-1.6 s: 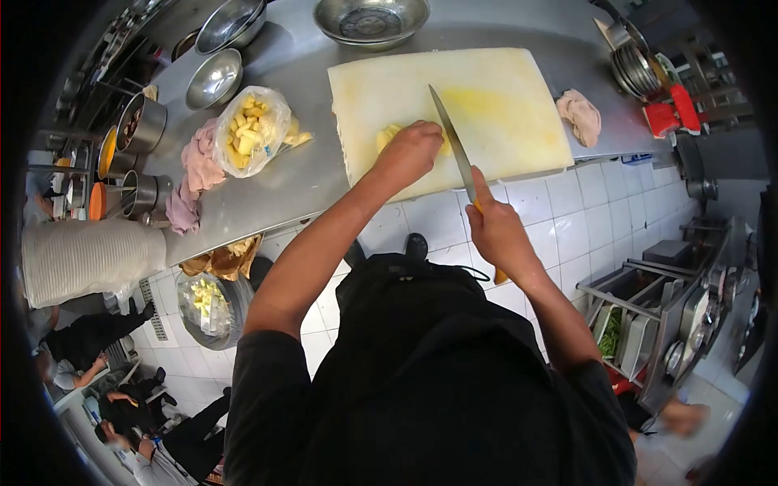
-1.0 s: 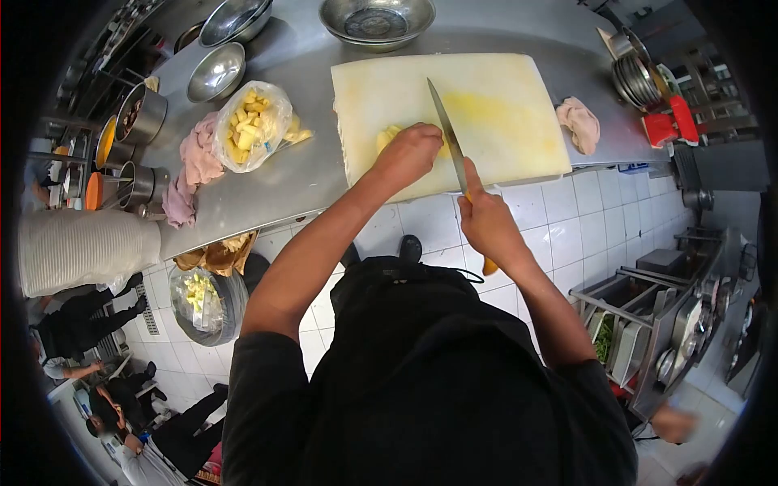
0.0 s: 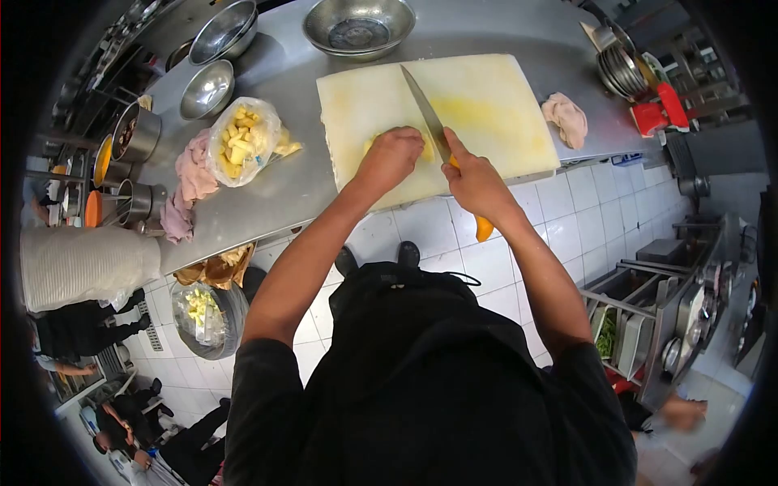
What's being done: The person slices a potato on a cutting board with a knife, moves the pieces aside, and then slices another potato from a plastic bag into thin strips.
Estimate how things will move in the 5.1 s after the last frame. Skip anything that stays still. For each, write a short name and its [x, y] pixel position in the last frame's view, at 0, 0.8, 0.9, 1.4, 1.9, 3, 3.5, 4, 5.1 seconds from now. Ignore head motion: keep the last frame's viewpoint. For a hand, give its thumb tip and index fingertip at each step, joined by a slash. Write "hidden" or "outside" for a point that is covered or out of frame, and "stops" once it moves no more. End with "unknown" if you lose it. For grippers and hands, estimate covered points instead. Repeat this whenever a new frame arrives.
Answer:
knife with orange handle: [442, 146] [431, 138] [440, 148] [440, 152] [442, 161] [428, 138] [432, 152] stops
right hand: [448, 169]/[452, 130] [438, 170]/[445, 130] [444, 174]/[450, 132] [444, 179]/[449, 135] [444, 186]/[449, 142] [433, 173]/[439, 132] [436, 182]/[442, 139] stops

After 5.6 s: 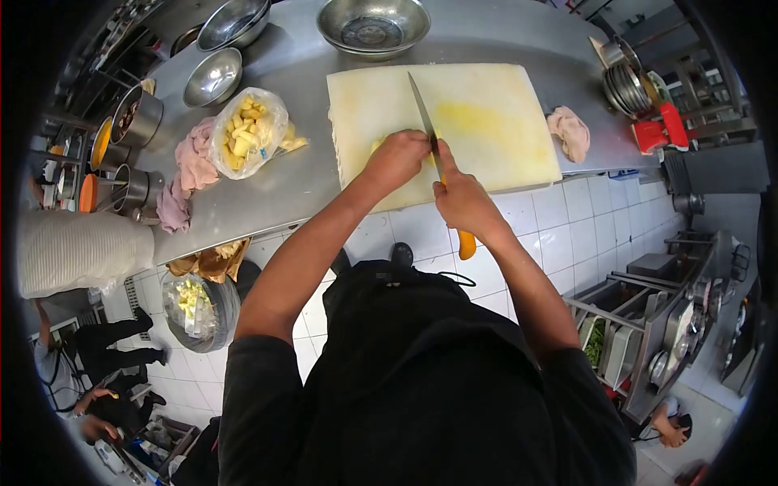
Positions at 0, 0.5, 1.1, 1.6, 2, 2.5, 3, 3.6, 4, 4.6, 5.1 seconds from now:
left hand: [418, 154]/[426, 153] [415, 156]/[424, 155] [414, 155]/[423, 154] [419, 154]/[425, 152] [415, 155]/[424, 153] [412, 155]/[421, 153] [410, 157]/[420, 155] [413, 157]/[420, 156] [412, 154]/[416, 155] [412, 145]/[416, 142] [371, 147]/[370, 143]

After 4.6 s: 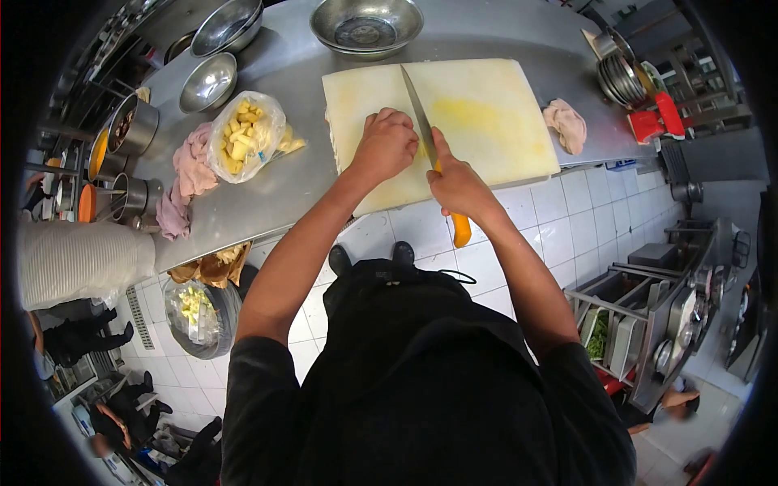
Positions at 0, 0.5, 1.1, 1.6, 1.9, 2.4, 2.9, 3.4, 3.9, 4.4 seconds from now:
knife with orange handle: [432, 148] [445, 144] [437, 150] [425, 142] [428, 144] [414, 146] [407, 138] [408, 140] [412, 148] [402, 139]
left hand: [410, 143]/[413, 140] [369, 146]/[368, 142] [375, 166]/[372, 155] [371, 163]/[370, 151] [383, 159]/[393, 146] [386, 160]/[393, 147] [385, 159]/[392, 146] [385, 161]/[392, 148] [384, 158]/[390, 143] [379, 162]/[389, 146]
right hand: [434, 176]/[440, 135] [445, 177]/[457, 139] [441, 179]/[447, 139] [426, 169]/[433, 127] [432, 171]/[438, 130] [420, 172]/[421, 129] [413, 164]/[412, 121] [412, 168]/[413, 124] [414, 177]/[416, 131] [407, 171]/[408, 126]

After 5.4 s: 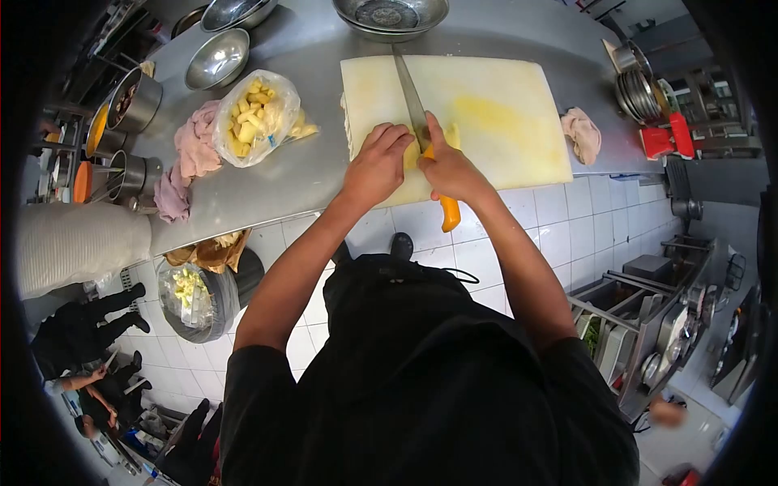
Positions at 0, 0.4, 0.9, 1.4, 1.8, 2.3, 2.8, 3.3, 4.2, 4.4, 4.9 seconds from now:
knife with orange handle: [422, 131] [421, 132] [417, 119] [432, 163] [423, 134] [420, 132] [420, 136] [424, 150] [425, 155] [423, 162] [427, 171]
right hand: [424, 163]/[431, 120] [428, 167]/[436, 127] [423, 148]/[431, 110] [437, 199]/[446, 152] [430, 169]/[437, 125] [426, 167]/[433, 121] [426, 174]/[434, 127] [429, 188]/[435, 139] [432, 192]/[439, 141] [431, 207]/[437, 154] [434, 209]/[440, 155]

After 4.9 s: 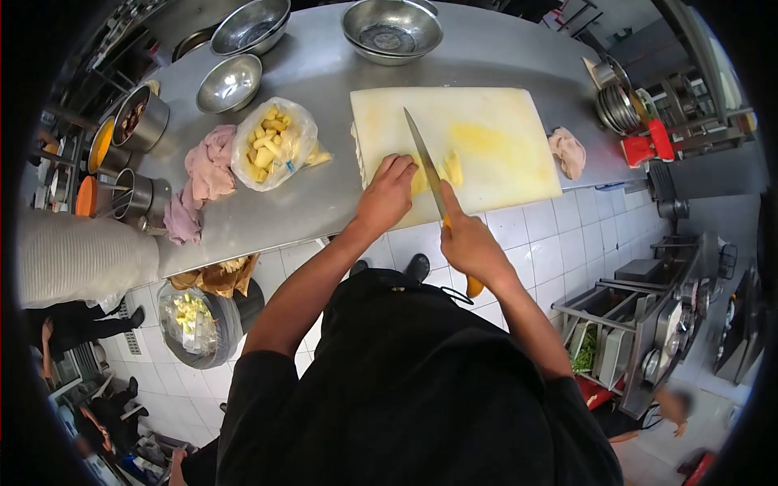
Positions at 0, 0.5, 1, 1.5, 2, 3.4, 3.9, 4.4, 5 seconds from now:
knife with orange handle: [438, 194] [434, 180] [432, 175] [422, 156] [434, 194] [426, 156] [421, 162] [433, 194] [425, 156]
right hand: [445, 228]/[448, 179] [442, 214]/[445, 166] [440, 206]/[440, 161] [428, 187]/[431, 143] [445, 227]/[445, 180] [435, 186]/[435, 142] [428, 198]/[428, 152] [443, 230]/[443, 182] [439, 187]/[435, 141]

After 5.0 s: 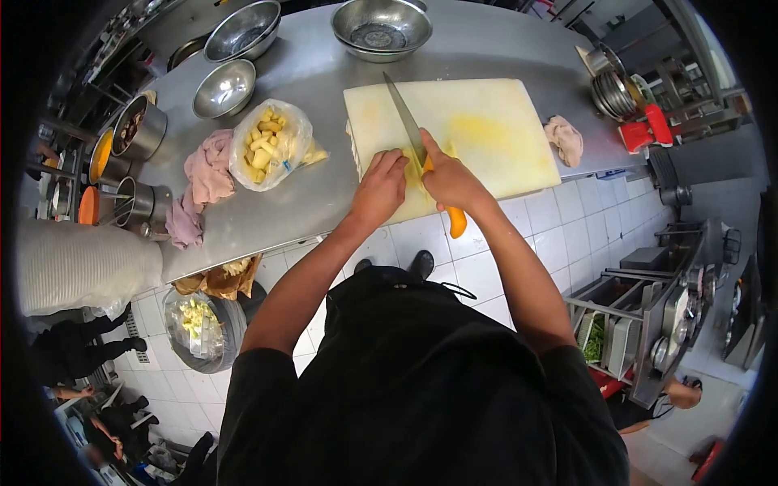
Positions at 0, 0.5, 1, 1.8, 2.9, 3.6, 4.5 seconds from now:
knife with orange handle: [419, 148] [431, 186] [426, 187] [429, 176] [424, 173] [428, 182] [433, 188]
left hand: [400, 175]/[405, 160] [399, 174]/[404, 160] [399, 173]/[405, 159] [399, 175]/[403, 160] [397, 153]/[393, 156] [397, 161]/[398, 153] [398, 165]/[399, 157]
right hand: [434, 178]/[428, 133] [444, 216]/[439, 169] [436, 224]/[436, 173] [443, 206]/[438, 160] [433, 211]/[437, 160] [440, 216]/[439, 168] [445, 217]/[441, 169]

